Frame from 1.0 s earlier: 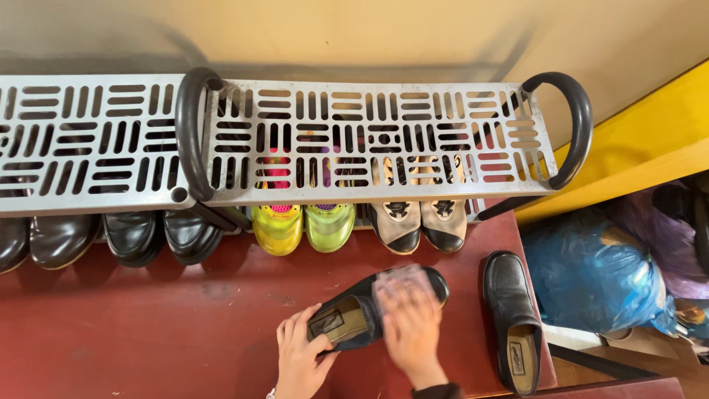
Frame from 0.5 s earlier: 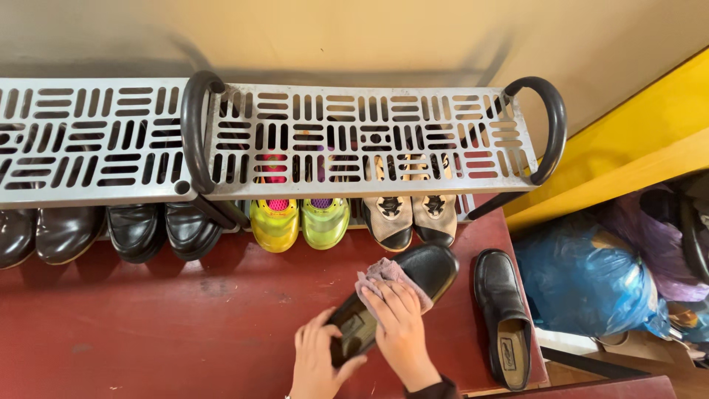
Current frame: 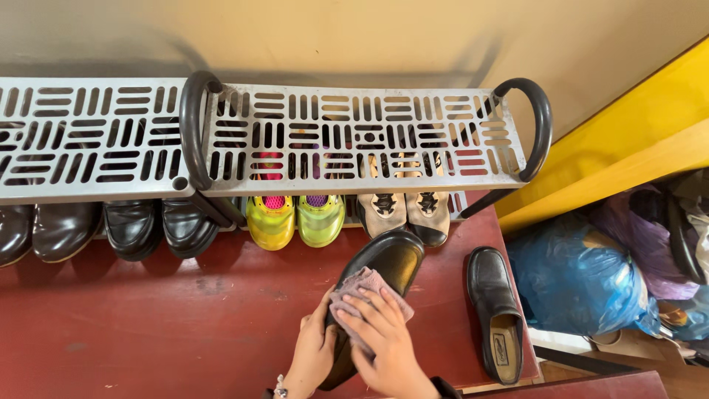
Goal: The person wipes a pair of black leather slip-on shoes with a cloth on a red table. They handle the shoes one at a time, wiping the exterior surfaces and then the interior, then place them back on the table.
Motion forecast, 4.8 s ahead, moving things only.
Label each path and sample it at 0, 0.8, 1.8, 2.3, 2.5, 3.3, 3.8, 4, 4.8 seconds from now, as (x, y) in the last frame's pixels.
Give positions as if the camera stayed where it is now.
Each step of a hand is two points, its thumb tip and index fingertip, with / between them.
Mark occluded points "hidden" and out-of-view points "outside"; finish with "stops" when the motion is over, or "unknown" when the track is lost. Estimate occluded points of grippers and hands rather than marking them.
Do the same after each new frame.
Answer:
black leather slip-on shoe: (368, 304) (364, 316) (365, 314) (368, 314) (364, 313) (356, 303) (350, 305) (356, 306) (358, 309)
pale pink cloth: (369, 299) (391, 272) (391, 262) (366, 280) (362, 289) (348, 297) (347, 278) (383, 262) (363, 259)
left hand: (333, 328)/(330, 289) (332, 345)/(329, 304) (337, 347)/(330, 310) (338, 344)/(331, 304) (332, 348)/(325, 305) (334, 334)/(324, 302) (326, 342)/(313, 303) (336, 347)/(323, 303) (338, 346)/(324, 306)
right hand: (353, 341)/(340, 312) (375, 295)/(366, 270) (362, 294)/(353, 269) (346, 313)/(340, 283) (352, 314)/(345, 285) (327, 335)/(331, 297) (326, 318)/(334, 277) (348, 294)/(381, 254) (352, 293)/(340, 268)

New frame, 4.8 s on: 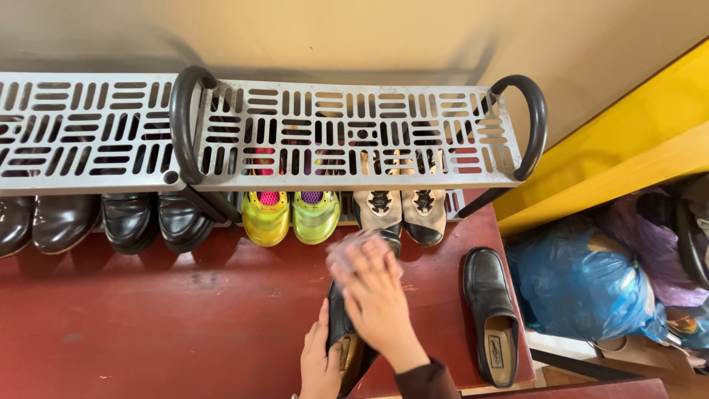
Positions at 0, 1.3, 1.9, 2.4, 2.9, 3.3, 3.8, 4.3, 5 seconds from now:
black leather slip-on shoe: (357, 308) (348, 301) (354, 304) (354, 305) (354, 305) (358, 306) (357, 306) (353, 305) (339, 298)
pale pink cloth: (360, 257) (345, 286) (370, 252) (370, 240) (377, 237) (384, 233) (383, 235) (374, 243) (366, 275)
left hand: (337, 344)/(323, 304) (334, 334)/(313, 304) (342, 337)/(319, 303) (340, 337)/(318, 302) (343, 335)/(321, 303) (346, 338)/(323, 304) (346, 337)/(323, 303) (343, 335)/(321, 301) (328, 333)/(305, 298)
right hand: (348, 291)/(337, 266) (326, 328)/(329, 291) (350, 290)/(354, 258) (347, 275)/(348, 244) (352, 272)/(350, 242) (358, 267)/(361, 236) (356, 271)/(363, 238) (349, 287)/(349, 252) (350, 307)/(362, 267)

